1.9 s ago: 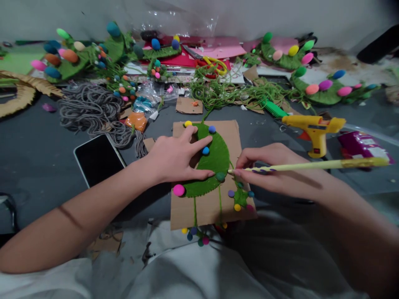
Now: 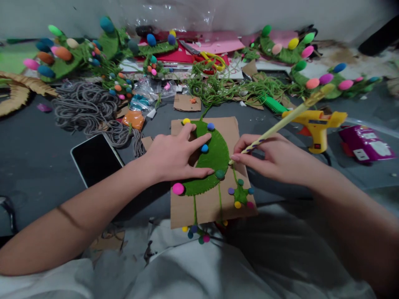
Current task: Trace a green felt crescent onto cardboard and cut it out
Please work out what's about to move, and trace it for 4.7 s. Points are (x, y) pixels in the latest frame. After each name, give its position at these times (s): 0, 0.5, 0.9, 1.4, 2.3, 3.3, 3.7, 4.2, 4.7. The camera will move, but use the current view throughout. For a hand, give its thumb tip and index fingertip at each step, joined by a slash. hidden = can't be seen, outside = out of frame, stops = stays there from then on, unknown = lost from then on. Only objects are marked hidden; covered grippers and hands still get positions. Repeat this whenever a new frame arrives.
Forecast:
yellow pencil with purple dots: (282, 124) (288, 134) (285, 154) (291, 130) (303, 121) (278, 112) (282, 121) (249, 93) (273, 120)
right hand: (232, 157)/(236, 162) (233, 164)/(236, 167) (228, 181)/(230, 183) (235, 159)/(238, 162) (239, 146)/(243, 149) (229, 136)/(232, 139) (233, 149)/(236, 153) (217, 121)/(222, 127) (226, 137)/(231, 142)

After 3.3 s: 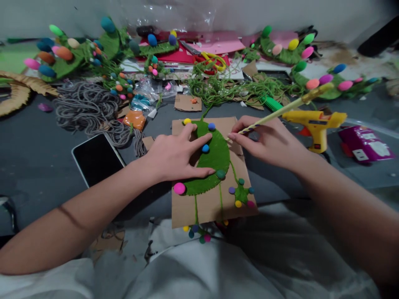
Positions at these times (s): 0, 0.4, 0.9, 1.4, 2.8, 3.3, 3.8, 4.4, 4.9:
yellow pencil with purple dots: (279, 112) (283, 121) (250, 94) (274, 121) (240, 163) (242, 165) (302, 122) (291, 132) (302, 149)
left hand: (213, 169)/(210, 134) (213, 170)/(211, 135) (213, 170)/(211, 133) (214, 171)/(211, 134) (215, 168)/(214, 145) (214, 168)/(222, 149) stops
right hand: (230, 136)/(233, 139) (234, 149)/(236, 153) (218, 121)/(223, 127) (228, 137)/(232, 142) (227, 162)/(225, 154) (227, 163)/(227, 154) (245, 132)/(242, 147) (236, 141)/(239, 153) (240, 164)/(240, 176)

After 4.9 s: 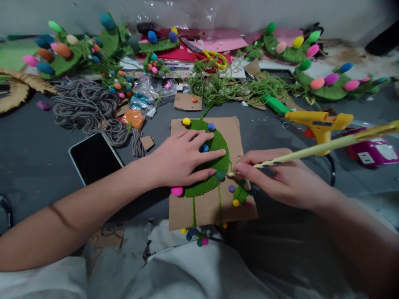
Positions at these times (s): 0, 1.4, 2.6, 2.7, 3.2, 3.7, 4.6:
yellow pencil with purple dots: (305, 152) (308, 133) (283, 174) (279, 177) (285, 173) (279, 180) (274, 164)
right hand: (239, 166)/(240, 178) (245, 153)/(244, 162) (218, 189)/(227, 195) (215, 191)/(222, 197) (223, 185)/(232, 194) (215, 191)/(219, 198) (217, 186)/(222, 192)

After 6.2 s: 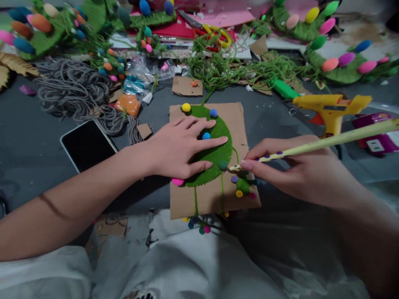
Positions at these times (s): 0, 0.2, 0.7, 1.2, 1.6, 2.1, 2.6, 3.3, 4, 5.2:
yellow pencil with purple dots: (309, 147) (306, 155) (305, 155) (308, 148) (307, 135) (299, 161) (287, 171) (255, 216) (255, 201) (247, 201)
right hand: (243, 163)/(247, 167) (234, 169)/(238, 175) (234, 170)/(238, 175) (238, 162)/(241, 167) (238, 161)/(241, 161) (226, 176)/(234, 181) (215, 184)/(221, 191) (201, 203)/(196, 210) (198, 196)/(198, 204) (191, 197)/(191, 197)

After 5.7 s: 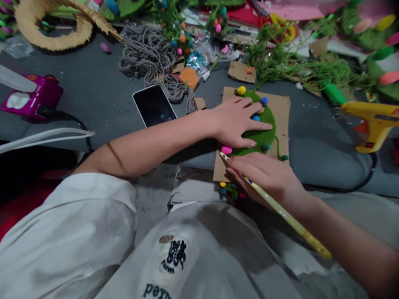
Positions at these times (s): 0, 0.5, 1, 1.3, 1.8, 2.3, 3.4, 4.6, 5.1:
yellow pencil with purple dots: (269, 200) (267, 200) (281, 194) (283, 192) (322, 188) (375, 77) (306, 85) (306, 58) (304, 82)
right hand: (234, 172)/(227, 169) (235, 175)/(228, 171) (240, 171)/(234, 170) (241, 171)/(236, 171) (270, 172)/(267, 173) (309, 82)/(303, 88) (255, 94)/(249, 97) (255, 86)/(251, 92) (254, 92)/(247, 97)

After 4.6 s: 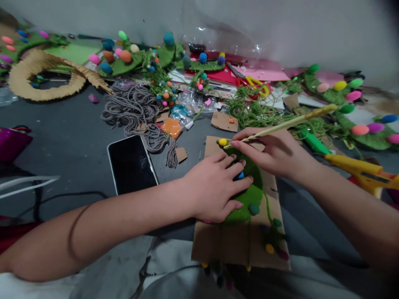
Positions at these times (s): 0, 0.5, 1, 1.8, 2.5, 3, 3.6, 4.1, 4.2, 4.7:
yellow pencil with purple dots: (281, 126) (283, 149) (279, 158) (280, 156) (300, 204) (276, 202) (277, 201) (325, 159) (316, 146) (291, 137)
left hand: (244, 203)/(253, 179) (244, 204)/(252, 179) (244, 205)/(250, 180) (243, 205)/(252, 179) (241, 207)/(236, 170) (232, 196)/(237, 153) (231, 190)/(233, 149) (231, 187)/(234, 148) (232, 189)/(234, 147) (230, 188)/(232, 145)
right hand: (236, 145)/(233, 148) (236, 150)/(229, 153) (238, 155)/(230, 156) (239, 155)/(231, 153) (265, 180)/(256, 174) (250, 192)/(250, 179) (251, 193)/(249, 180) (267, 157)/(253, 159) (253, 149)/(248, 156) (239, 148)/(240, 154)

